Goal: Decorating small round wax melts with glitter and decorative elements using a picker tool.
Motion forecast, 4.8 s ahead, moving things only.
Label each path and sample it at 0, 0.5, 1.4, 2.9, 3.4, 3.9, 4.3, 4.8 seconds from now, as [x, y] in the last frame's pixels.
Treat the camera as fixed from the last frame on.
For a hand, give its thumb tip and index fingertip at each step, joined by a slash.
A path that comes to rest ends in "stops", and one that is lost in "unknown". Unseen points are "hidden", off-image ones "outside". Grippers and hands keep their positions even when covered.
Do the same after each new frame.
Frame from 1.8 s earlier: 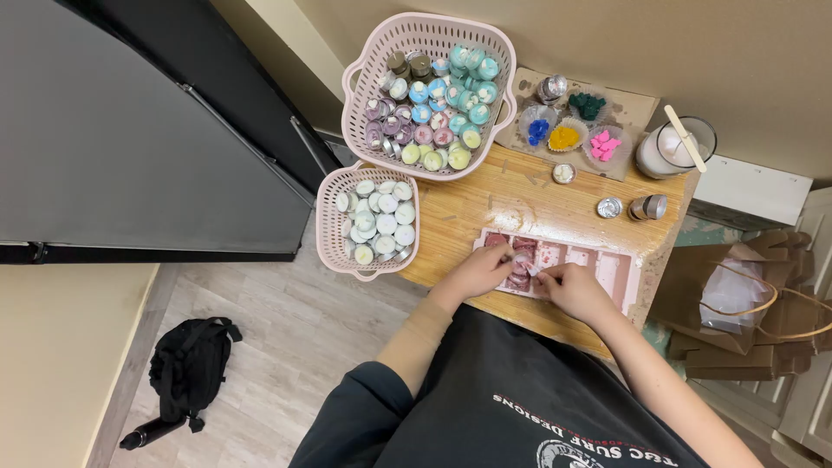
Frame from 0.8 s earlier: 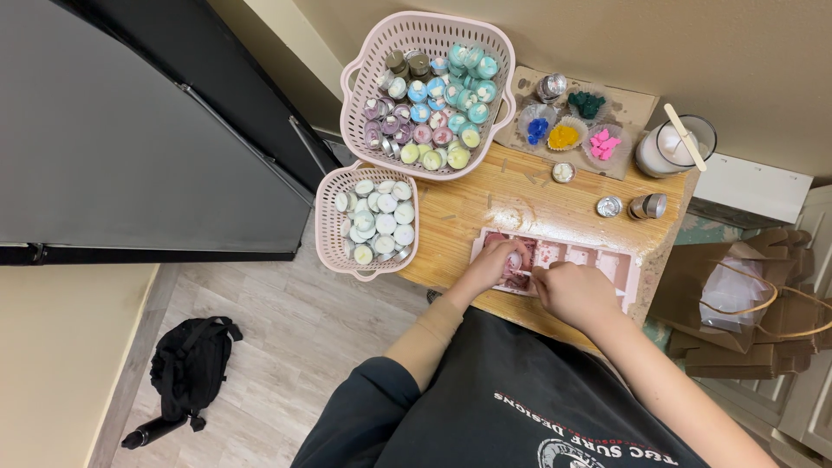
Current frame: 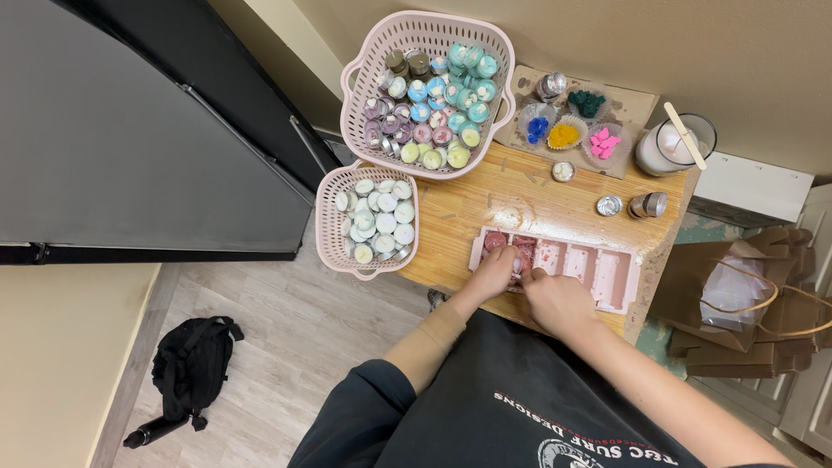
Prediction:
left hand: [512, 250]/[523, 267] [514, 253]/[521, 270] [511, 241]/[523, 265] [506, 239]/[524, 250] [508, 243]/[517, 259] [506, 237]/[519, 262] [507, 246]/[518, 249] [504, 254]/[518, 254]
right hand: [531, 295]/[530, 276] [530, 296]/[532, 290] [521, 280]/[541, 285] [533, 277]/[533, 297] [534, 277]/[538, 294] [534, 274]/[532, 282] stops

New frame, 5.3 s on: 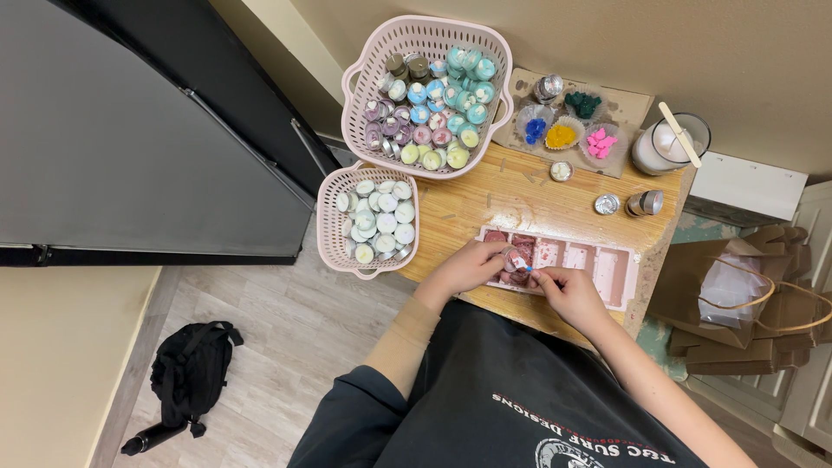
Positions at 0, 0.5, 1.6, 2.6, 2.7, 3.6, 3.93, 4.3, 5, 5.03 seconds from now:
white and blue picker tool: [528, 269] [528, 271] [530, 265] [532, 267] [533, 266] [544, 262] [542, 265] [537, 266] [524, 266] [524, 266]
left hand: [505, 258]/[517, 258] [506, 262]/[524, 251] [501, 254]/[524, 251] [507, 254]/[529, 255] [507, 254]/[529, 255] [513, 265]/[523, 236] [515, 264]/[525, 238] [508, 257]/[525, 243] [497, 230]/[516, 254] [498, 230]/[516, 255]
right hand: [535, 274]/[535, 282] [536, 276]/[535, 284] [535, 272]/[534, 269] [533, 270]/[533, 262] [534, 271]/[534, 261] [551, 269]/[547, 260] [556, 275]/[548, 262] [550, 278]/[542, 262] [545, 284]/[530, 262] [545, 284]/[530, 263]

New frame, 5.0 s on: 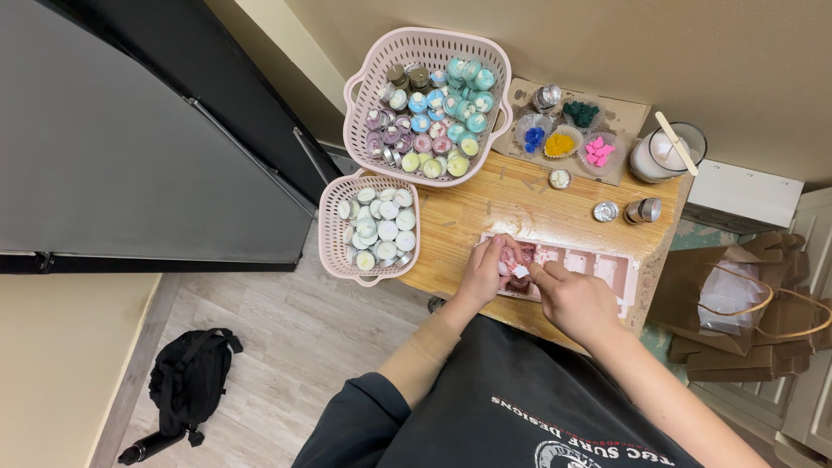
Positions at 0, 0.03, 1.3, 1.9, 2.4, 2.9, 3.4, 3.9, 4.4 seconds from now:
white and blue picker tool: [525, 272] [525, 272] [529, 274] [530, 278] [532, 280] [531, 281] [531, 283] [549, 269] [536, 274]
left hand: [498, 235]/[516, 260] [499, 236]/[517, 260] [502, 263]/[520, 247] [501, 268]/[524, 251] [499, 265]/[524, 253] [502, 270]/[525, 254] [504, 269]/[520, 261] [505, 271]/[512, 252] [516, 276]/[522, 253]
right hand: [546, 289]/[531, 268] [546, 290]/[531, 268] [543, 286]/[535, 271] [542, 288]/[535, 272] [541, 287]/[535, 273] [544, 290]/[535, 273] [543, 293]/[535, 277] [559, 279]/[554, 268] [544, 283]/[545, 275]

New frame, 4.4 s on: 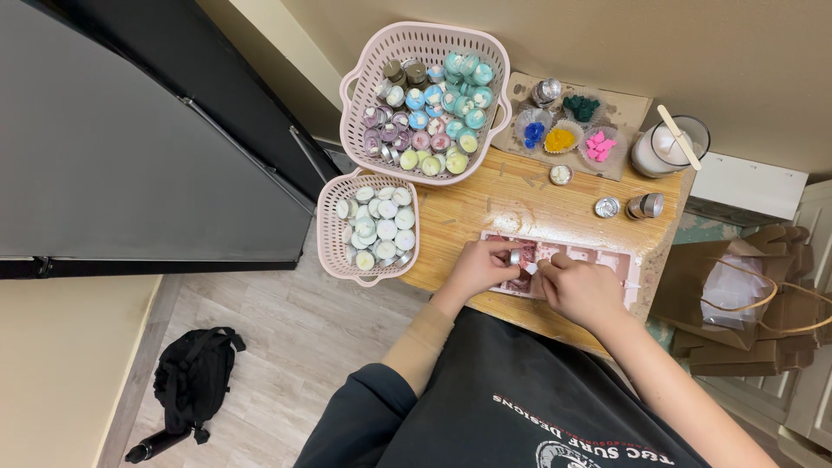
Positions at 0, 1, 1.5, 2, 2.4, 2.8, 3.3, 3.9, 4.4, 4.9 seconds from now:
aluminium tealight cup: [515, 257] [515, 264] [515, 265] [515, 263] [513, 264] [510, 263] [508, 268] [506, 274] [505, 273] [505, 260]
round pink wax melt: [521, 259] [522, 264] [522, 265] [520, 263] [519, 264] [517, 262] [514, 266] [510, 271] [509, 271] [509, 258]
left hand: [515, 271]/[521, 248] [523, 276]/[520, 253] [523, 277]/[521, 252] [523, 268]/[520, 245] [522, 269]/[517, 247] [516, 267]/[513, 247] [504, 289]/[500, 265] [516, 285]/[504, 265] [515, 283]/[499, 268] [510, 278]/[500, 248]
right hand: [543, 279]/[544, 270] [547, 281]/[551, 277] [540, 285]/[554, 288] [532, 280]/[549, 288] [530, 280]/[548, 289] [536, 275]/[553, 287] [543, 285]/[547, 287] [537, 290]/[542, 290] [530, 287]/[546, 292] [528, 276]/[547, 284]

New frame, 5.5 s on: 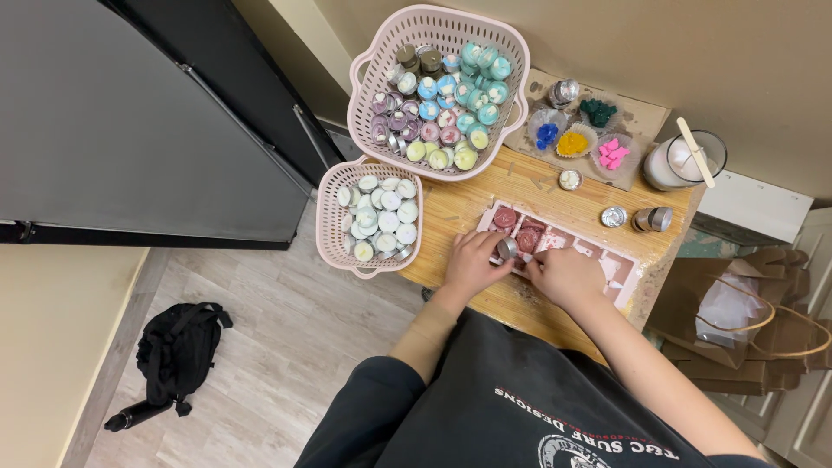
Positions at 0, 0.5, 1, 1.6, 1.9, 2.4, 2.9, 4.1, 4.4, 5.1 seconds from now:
white and blue picker tool: hidden hidden hidden hidden hidden hidden hidden [540, 265] [543, 257] [562, 259]
aluminium tealight cup: [504, 250] [498, 256] [503, 254] [505, 253] [504, 255] [503, 258] hidden [500, 261] [518, 257] [524, 262]
round pink wax melt: [511, 248] hidden hidden hidden hidden hidden hidden [505, 261] [524, 254] [527, 258]
left hand: [511, 260]/[504, 235] [505, 263]/[502, 239] [509, 260]/[504, 238] [506, 260]/[500, 236] [508, 261]/[500, 237] [502, 260]/[507, 235] [506, 275]/[508, 249] [502, 274]/[505, 248] [523, 274]/[517, 243] [516, 250]/[540, 249]
right hand: [529, 264]/[538, 270] [518, 268]/[535, 274] [515, 269]/[533, 278] [513, 266]/[532, 278] [511, 265]/[531, 276] [514, 265]/[525, 272] [518, 266]/[532, 273] [543, 269]/[541, 273] [552, 266]/[547, 261] [575, 278]/[572, 262]

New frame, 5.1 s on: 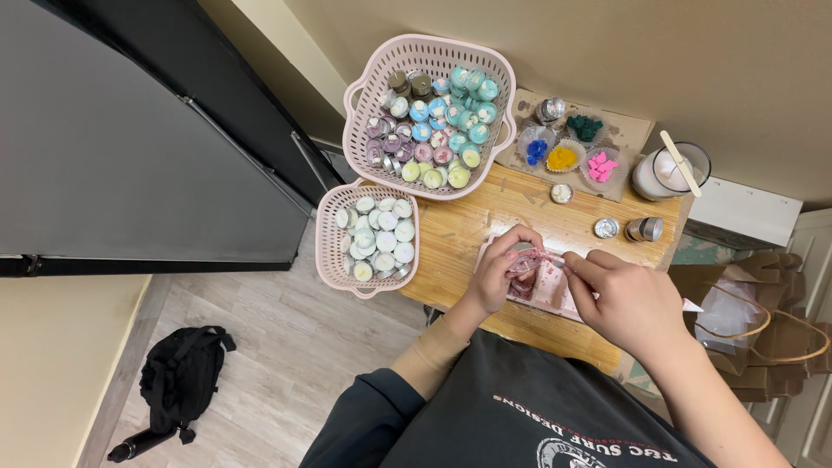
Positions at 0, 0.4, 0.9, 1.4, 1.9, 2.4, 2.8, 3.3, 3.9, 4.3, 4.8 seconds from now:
white and blue picker tool: [559, 260] [556, 265] [553, 266] [546, 274] [592, 275] [570, 327] [563, 317] [518, 269] [555, 286] [594, 306] [602, 303]
aluminium tealight cup: [521, 264] [526, 264] [527, 262] [528, 267] [493, 242] [498, 246] [492, 248] [487, 256] [523, 233] [590, 215] [591, 220]
round pink wax melt: [525, 261] [530, 264] [531, 262] [535, 288] [559, 333] [558, 331] [550, 321] [509, 276] [532, 277] hidden hidden
left hand: [513, 253]/[537, 251] [521, 247]/[535, 256] [523, 238]/[538, 258] [527, 240]/[541, 266] [485, 227]/[494, 231] [493, 247]/[498, 235] [489, 260]/[498, 234] [483, 272]/[494, 242] [522, 251]/[527, 219] [590, 233]/[598, 204] [583, 237]/[591, 201]
right hand: [572, 278]/[569, 263] [569, 284]/[571, 276] [567, 289]/[563, 278] [557, 286]/[546, 278] [573, 270]/[576, 268] [541, 340]/[574, 328] [540, 329]/[560, 310] [508, 280]/[517, 267] [538, 281]/[548, 270] [589, 308]/[577, 299] [600, 310]/[583, 303]

